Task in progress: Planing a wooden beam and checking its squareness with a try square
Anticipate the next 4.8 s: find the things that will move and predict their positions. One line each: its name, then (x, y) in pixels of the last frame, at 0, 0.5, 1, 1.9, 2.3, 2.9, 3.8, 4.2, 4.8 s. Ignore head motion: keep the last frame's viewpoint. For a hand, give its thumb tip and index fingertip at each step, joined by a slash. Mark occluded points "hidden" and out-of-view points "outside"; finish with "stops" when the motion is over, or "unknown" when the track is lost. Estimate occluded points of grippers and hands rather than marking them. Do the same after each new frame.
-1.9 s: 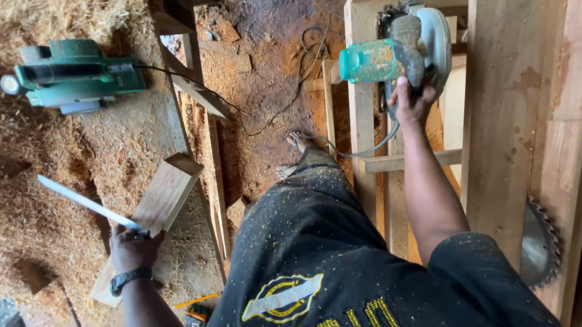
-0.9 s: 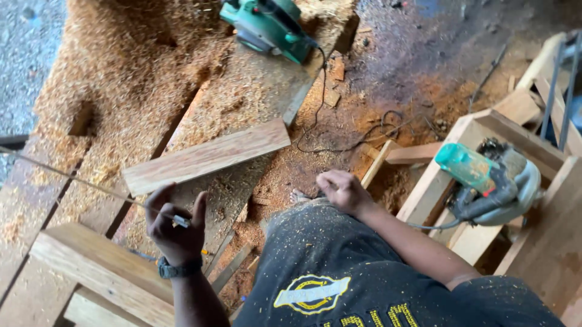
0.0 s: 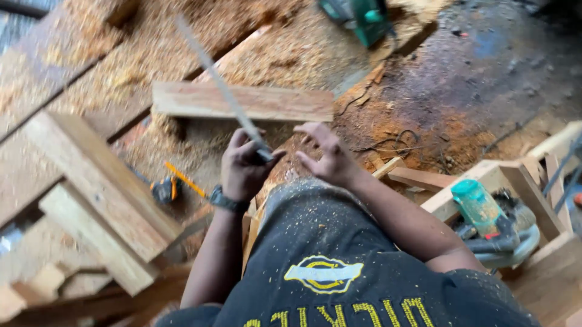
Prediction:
metal try square with black handle: (227, 95) (105, 222) outside (110, 136) (122, 113) stops
large rough timber plank: hidden hidden hidden hidden (110, 0) (140, 15) outside outside outside
left hand: (282, 150)/(269, 150) (200, 200)/(190, 219) (206, 268)/(185, 286) (172, 143)/(156, 151) (130, 36)/outside (137, 29)/outside (221, 39)/(234, 42) (227, 42)/(227, 50) outside
right hand: (297, 152)/(294, 127) (303, 122)/(296, 79) (247, 121)/(237, 88) (225, 94)/(233, 79) (227, 95)/(240, 84) (236, 98)/(247, 92) outside outside outside

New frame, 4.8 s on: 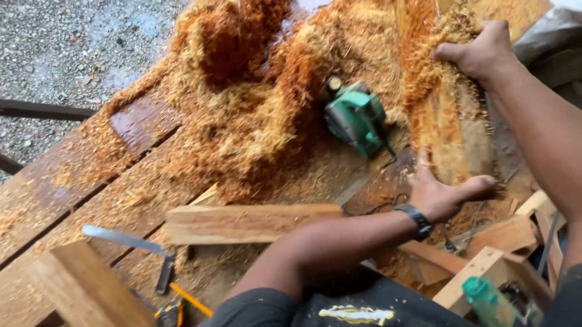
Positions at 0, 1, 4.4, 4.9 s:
large rough timber plank: (447, 91) hidden (568, 101) (515, 29)
left hand: (487, 180)/(424, 148) (339, 189)/(325, 170) (263, 325)/(257, 311) unknown

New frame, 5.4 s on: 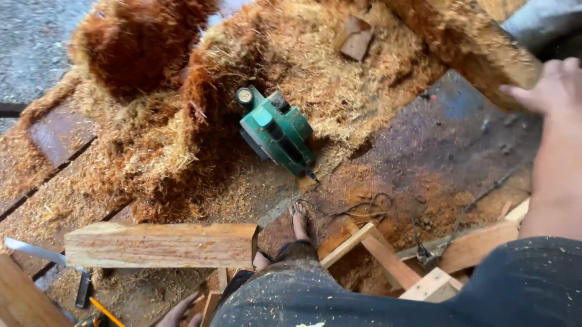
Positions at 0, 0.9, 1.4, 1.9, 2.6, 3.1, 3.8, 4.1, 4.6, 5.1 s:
planed wooden beam: (161, 246) (161, 246) (161, 246) (161, 246) (161, 246) (161, 246) (161, 246) (155, 247) (151, 198) (140, 205)
large rough timber plank: (468, 44) (406, 107) (417, 62) (403, 73) (393, 87) (393, 87) hidden hidden hidden hidden
left hand: (207, 311)/(203, 289) (270, 267)/(275, 243) (218, 288)/(220, 261) (203, 300)/(203, 274) outside/(180, 314) outside outside outside outside outside
right hand: (496, 93)/(551, 78) (355, 159)/(384, 159) (367, 38)/(423, 41) (336, 37)/(385, 53) (187, 223)/(191, 229) (290, 298)/(304, 285) (229, 276)/(218, 237) (239, 259)/(219, 229) (203, 226)/(201, 193) (177, 223)/(182, 203)

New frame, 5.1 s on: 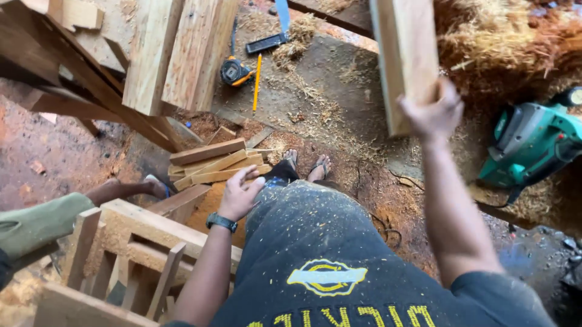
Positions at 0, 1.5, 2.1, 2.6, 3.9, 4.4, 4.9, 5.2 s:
planed wooden beam: (406, 50) (319, 40) (336, 38) (334, 22) outside outside outside (343, 23)
metal try square with black handle: (282, 20) (282, 20) outside outside outside outside outside outside
left hand: (263, 180)/(256, 165) (275, 84)/(281, 67) (269, 41)/(269, 26) outside outside (285, 5)/outside (270, 28)/(278, 19) outside
right hand: (401, 95)/(426, 89) (325, 133)/(349, 113) (332, 112)/(351, 100) (310, 106)/(360, 110) (268, 57)/(330, 47) (269, 28)/(334, 23) (278, 35)/(337, 20) (315, 94)/(368, 89)

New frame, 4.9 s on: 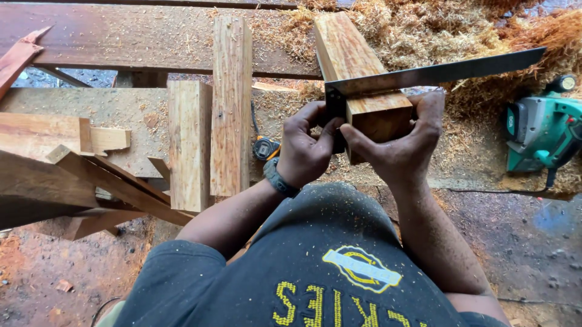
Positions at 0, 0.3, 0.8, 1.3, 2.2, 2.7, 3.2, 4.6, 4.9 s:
planed wooden beam: (359, 77) (374, 89) (373, 112) stops
metal try square with black handle: (420, 76) (266, 49) (270, 103) (325, 131) (294, 173) (310, 121) (309, 111) (265, 99) (275, 93)
green electric planer: (544, 130) (544, 130) (544, 130) (544, 130) (529, 185) (445, 201) (413, 213) (403, 184) (412, 206)
left hand: (336, 120)/(341, 112) (280, 87)/(278, 88) (285, 132)/(281, 133) (323, 158)/(320, 155) (301, 190)/(298, 187) (317, 145)/(315, 139) (314, 132)/(312, 127) (291, 137)/(281, 115) (308, 129)/(291, 101)
right hand: (346, 125)/(398, 102) (382, 157)/(427, 140) (404, 193)/(422, 171) (391, 255)/(392, 262) (539, 185)/(545, 191) (451, 229)/(458, 222) (415, 241)/(424, 240) (407, 212)/(410, 203) (415, 234)/(423, 234)

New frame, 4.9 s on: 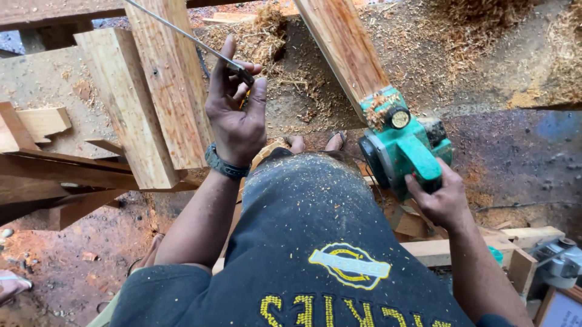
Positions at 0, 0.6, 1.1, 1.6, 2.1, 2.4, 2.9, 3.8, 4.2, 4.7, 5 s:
planed wooden beam: (341, 45) (341, 45) (341, 45) (341, 45) (341, 45) (341, 45) (341, 45) (333, 13) (331, 23) stops
metal try square with black handle: (189, 36) (129, 54) (96, 88) (136, 88) (208, 55) (202, 62) (244, 49) outside outside outside outside
green electric planer: (405, 147) (373, 97) outside (406, 53) (474, 118) (462, 62) (464, 68) stops
left hand: (260, 78)/(227, 43) (227, 86)/(183, 56) (212, 107)/(157, 82) (235, 103)/(179, 78) (287, 100)/(257, 65) (250, 107)/(227, 90) (249, 107)/(240, 109) (303, 57)/(305, 45) (302, 60)/(304, 51) outside outside
right hand: (410, 178)/(418, 177) (381, 124)/(387, 117) (315, 7)/(324, 11) (407, 71)/(412, 54) (467, 121)/(475, 123) (455, 63)/(464, 68) (357, 139)/(397, 98) (327, 112)/(396, 75) (324, 118)/(395, 79) (327, 122)/(399, 79) (324, 125)/(395, 80)

